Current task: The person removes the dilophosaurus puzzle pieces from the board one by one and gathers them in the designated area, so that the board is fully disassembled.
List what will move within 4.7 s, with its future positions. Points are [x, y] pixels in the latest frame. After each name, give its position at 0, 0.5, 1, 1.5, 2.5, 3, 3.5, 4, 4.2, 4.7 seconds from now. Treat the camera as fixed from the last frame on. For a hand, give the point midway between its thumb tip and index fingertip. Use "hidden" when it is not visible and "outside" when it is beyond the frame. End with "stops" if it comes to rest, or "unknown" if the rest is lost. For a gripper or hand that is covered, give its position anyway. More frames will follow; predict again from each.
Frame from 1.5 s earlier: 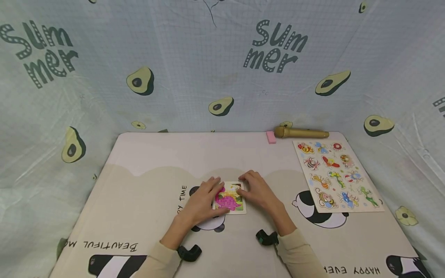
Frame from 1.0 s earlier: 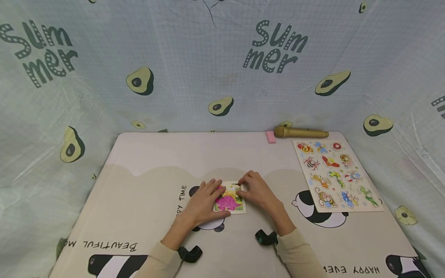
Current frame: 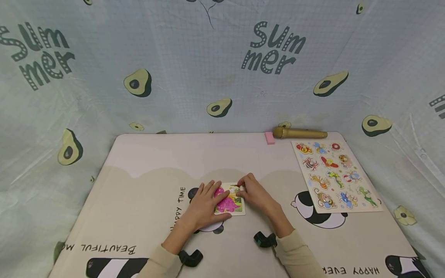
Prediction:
cream puzzle piece with dark green corner: [236, 188] [236, 188] [235, 188] [241, 180] [267, 161] [276, 160] [277, 159] [277, 159] [277, 159] hidden
right hand: [235, 189] [235, 189] [234, 187] [240, 178] [267, 158] [275, 157] [278, 157] [278, 158] [278, 157] [273, 157]

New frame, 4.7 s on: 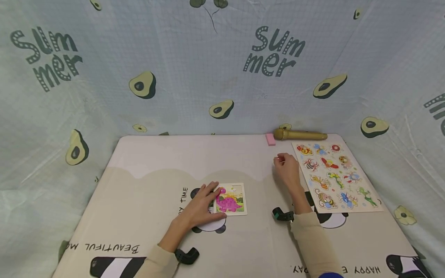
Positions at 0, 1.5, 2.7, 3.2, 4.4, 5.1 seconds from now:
right hand: [274, 157] [233, 180] [230, 187] stops

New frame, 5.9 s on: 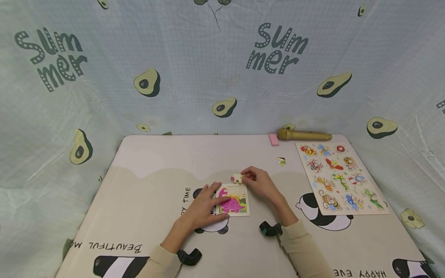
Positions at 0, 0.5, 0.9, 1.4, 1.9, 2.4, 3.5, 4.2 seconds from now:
cream puzzle piece with pink tab: [237, 178] [251, 167] [259, 162] [264, 162] [266, 160] [267, 159] hidden [268, 161]
right hand: [239, 177] [253, 165] [262, 161] [267, 159] [268, 160] [268, 160] [257, 161] [238, 173]

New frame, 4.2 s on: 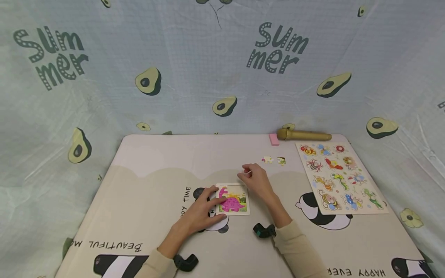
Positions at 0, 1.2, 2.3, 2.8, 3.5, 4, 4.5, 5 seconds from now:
pink dinosaur head puzzle piece: [223, 190] [223, 190] [223, 189] [223, 185] [239, 170] [250, 162] [255, 160] [256, 160]
right hand: [238, 171] [223, 194] [222, 192] [224, 185] [238, 171] [249, 163] [255, 160] [256, 160]

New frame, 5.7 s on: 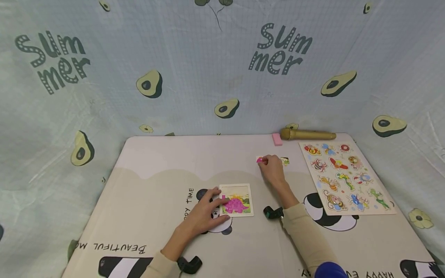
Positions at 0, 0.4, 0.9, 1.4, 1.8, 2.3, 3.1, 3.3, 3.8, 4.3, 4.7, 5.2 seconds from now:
left hand: [226, 209] [226, 209] [225, 209] [225, 210] [225, 209] [225, 209] [228, 210] [229, 209] [229, 209] [229, 209] [228, 209] [236, 216]
right hand: [258, 161] [257, 162] [252, 167] [248, 176] [245, 186] [245, 200] [243, 201] [244, 201] [244, 201] [244, 197] stops

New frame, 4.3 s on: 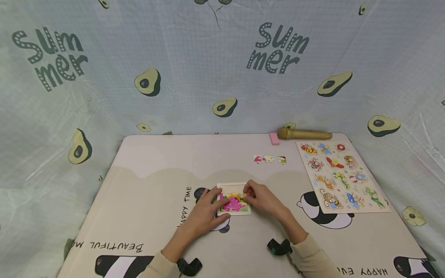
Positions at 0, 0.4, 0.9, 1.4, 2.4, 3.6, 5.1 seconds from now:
yellow and green puzzle piece: [243, 197] [243, 196] [243, 197] [243, 196] [247, 184] [274, 170] [283, 171]
left hand: [227, 208] [226, 208] [234, 214] [240, 217] [236, 213] [234, 213] [226, 210]
right hand: [241, 196] [241, 194] [241, 194] [241, 195] [248, 180] [275, 168] [284, 170]

